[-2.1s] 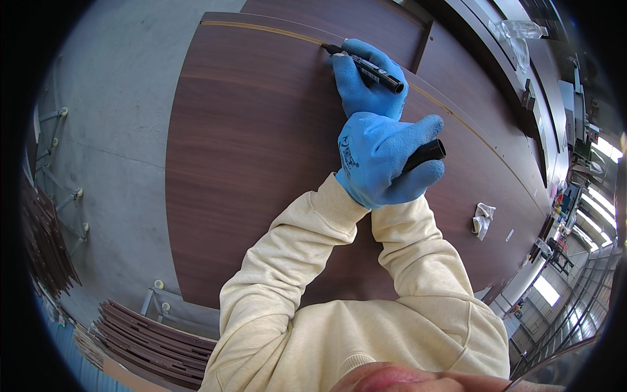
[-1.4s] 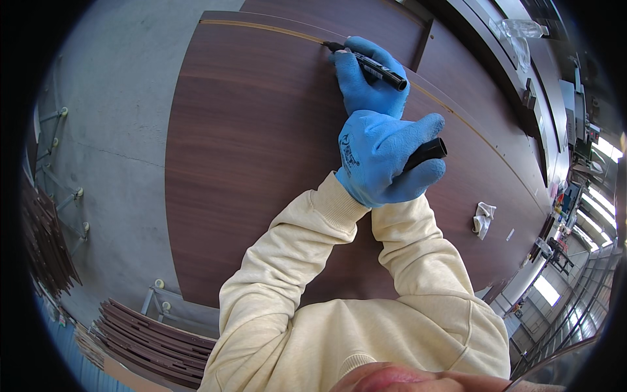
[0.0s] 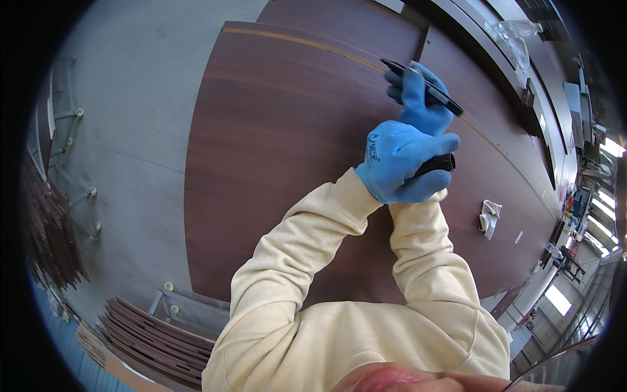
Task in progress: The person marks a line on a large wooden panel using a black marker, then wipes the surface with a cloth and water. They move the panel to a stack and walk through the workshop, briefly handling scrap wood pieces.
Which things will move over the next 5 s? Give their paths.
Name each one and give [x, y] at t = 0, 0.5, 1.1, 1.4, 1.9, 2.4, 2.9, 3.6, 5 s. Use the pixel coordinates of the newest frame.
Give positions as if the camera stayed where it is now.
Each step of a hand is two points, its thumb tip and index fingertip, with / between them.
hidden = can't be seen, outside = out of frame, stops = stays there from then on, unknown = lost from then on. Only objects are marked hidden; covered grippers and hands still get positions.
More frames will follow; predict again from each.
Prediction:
black marker: [423, 87] [543, 282] outside outside [506, 382] [507, 360] [515, 343] [519, 326] [546, 265]
black marker cap: [438, 164] [450, 214] [456, 340] [450, 347] [478, 342] [491, 328] [502, 320] [506, 308] hidden
small white wiping cloth: [489, 219] [489, 219] [489, 219] [489, 219] [489, 219] [489, 219] [489, 219] [484, 174] [549, 273]
left hand: [450, 176]/[451, 145] [446, 231]/[462, 219] [453, 349]/[464, 333] [447, 356]/[452, 343] [478, 350]/[475, 341] [488, 333]/[493, 328] [502, 316]/[512, 306] [486, 175]/[471, 171] [548, 275]/[548, 267]
right hand: [410, 71]/[412, 64] [534, 236]/[527, 216] [489, 354]/[486, 343] [474, 355]/[469, 347] [494, 348]/[489, 343] [502, 332]/[500, 326] [510, 320]/[508, 315] [510, 311]/[507, 308] [537, 257]/[541, 253]

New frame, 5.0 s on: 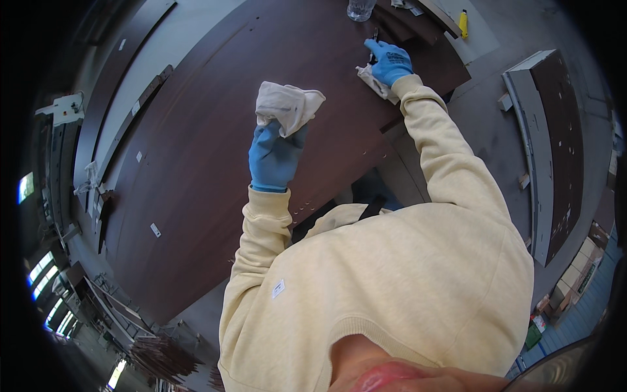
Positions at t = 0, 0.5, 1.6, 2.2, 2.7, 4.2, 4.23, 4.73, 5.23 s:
black marker: [374, 47] [432, 3] [432, 3] [432, 3] [432, 3] hidden hidden hidden hidden
small white wiping cloth: [286, 106] [375, 37] [403, 16] [416, 6] [376, 2] [173, 323] [171, 324] [149, 310] [117, 253]
clear plastic bottle with white cap: [361, 9] [361, 9] [361, 9] [361, 9] [346, 54] [197, 336] [195, 335] [151, 322] [134, 304]
left hand: [269, 127]/[274, 101] [350, 53]/[357, 40] [385, 21]/[387, 13] [370, 6]/outside [367, 51]/[341, 26] [194, 335]/[194, 332] [192, 335]/[192, 332] [156, 323]/[148, 318] [134, 301]/[131, 301]
right hand: [372, 59]/[367, 43] [390, 29]/[368, 33] [409, 18]/[401, 11] [420, 9]/[413, 7] [383, 5]/[372, 2] [173, 321]/[175, 315] [171, 321]/[173, 316] [146, 305]/[149, 301] [122, 249]/[120, 246]

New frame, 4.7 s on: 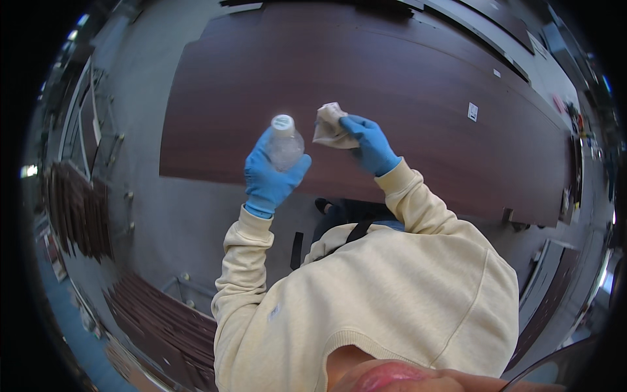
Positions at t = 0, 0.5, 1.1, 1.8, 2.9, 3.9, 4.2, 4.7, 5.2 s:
small white wiping cloth: [333, 126] [384, 35] [321, 24] [264, 29] [370, 29] [280, 28] [250, 31] [239, 32] [194, 42]
clear plastic bottle with white cap: [284, 144] [227, 82] [215, 75] stops
left hand: [307, 158]/[285, 130] [234, 83]/[222, 76] [226, 80]/[208, 69] [224, 89]/[208, 72] unknown
right hand: [347, 115]/[334, 118] [386, 42]/[388, 39] [327, 31]/[329, 30] [277, 30]/[278, 29] [367, 35]/[368, 34] [290, 33]/[288, 31] [254, 36]/[250, 33] [245, 34]/[244, 33] [199, 42]/[201, 40]

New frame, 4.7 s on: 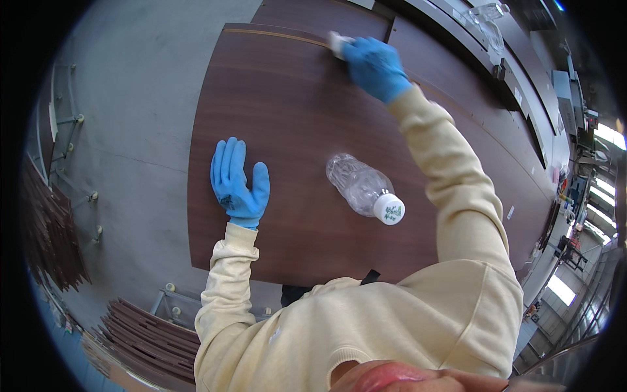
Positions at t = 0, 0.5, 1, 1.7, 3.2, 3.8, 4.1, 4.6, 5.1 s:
small white wiping cloth: [339, 44] [236, 24] [399, 66] [397, 69] [508, 167] [461, 264] [470, 294] [489, 304] [488, 304]
clear plastic bottle with white cap: [362, 187] [362, 187] [362, 187] [362, 187] [362, 187] [349, 189] [418, 233] [498, 279] [523, 271]
left hand: [262, 163]/[243, 143] [259, 163]/[241, 143] [264, 164]/[244, 144] [257, 162]/[243, 143] [270, 167]/[241, 139] [356, 186]/[326, 144] [409, 212]/[404, 196] [491, 274]/[502, 256] [517, 271]/[525, 258]
right hand: [351, 54]/[346, 50] [249, 29]/[250, 24] [404, 78]/[401, 72] [407, 78]/[403, 73] [503, 175]/[503, 169] [460, 266]/[464, 260] [468, 294]/[471, 289] [485, 304]/[489, 298] [484, 304]/[486, 301]

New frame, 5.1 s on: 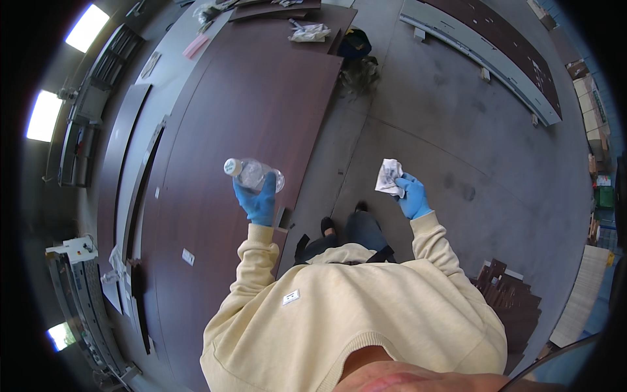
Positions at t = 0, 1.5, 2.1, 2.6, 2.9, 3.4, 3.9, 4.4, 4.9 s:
small white wiping cloth: [390, 177] [328, 12] [328, 12] [328, 12] [328, 12] [328, 12] hidden hidden hidden
clear plastic bottle with white cap: [255, 175] [272, 24] [275, 14] stops
large dark brown grooved wooden panel: [211, 250] [211, 250] [211, 250] [211, 250] [211, 250] [211, 250] [211, 250] [225, 255] [227, 253]
left hand: [271, 173]/[243, 163] [282, 24]/[259, 27] [261, 113]/[237, 125] [244, 206]/[235, 227] [301, 79]/[292, 82] [225, 264]/[221, 265] [272, 350]/[282, 344] [255, 362]/[256, 348] [249, 359]/[254, 344]
right hand: [397, 176]/[392, 168] [345, 18]/[345, 15] [268, 63]/[255, 53] [213, 63]/[214, 53] [197, 78]/[190, 69] [336, 240]/[332, 248] [225, 262]/[218, 263] [213, 275]/[204, 274] [255, 297]/[241, 290]

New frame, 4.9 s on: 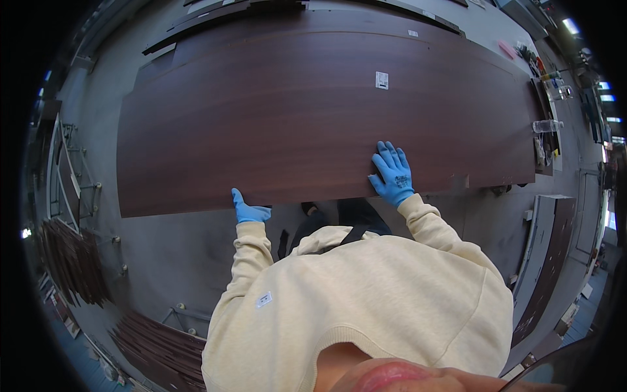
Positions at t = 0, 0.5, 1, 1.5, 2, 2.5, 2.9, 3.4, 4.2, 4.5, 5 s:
large dark brown grooved wooden panel: [348, 113] [366, 116] [345, 115] [345, 126] [347, 129] [350, 124] [346, 129] [338, 127] [344, 144] [375, 157] [424, 187]
left hand: [233, 187]/[252, 183] [236, 186]/[257, 188] [225, 189]/[244, 196] [215, 192]/[231, 195] [260, 196]/[248, 190] [248, 204]/[236, 207] [222, 208]/[242, 208] [224, 190]/[240, 183] [210, 205]/[229, 196] [249, 208]/[266, 196] [335, 189]/[344, 182]
right hand: [374, 175]/[377, 156] [482, 188]/[475, 192] [477, 187]/[469, 187] [472, 198]/[461, 195] [475, 196]/[470, 203] [397, 44]/[403, 35] [371, 31]/[383, 41] [365, 26]/[382, 34] [436, 57]/[447, 65] [494, 111]/[495, 120] [547, 192]/[537, 201]

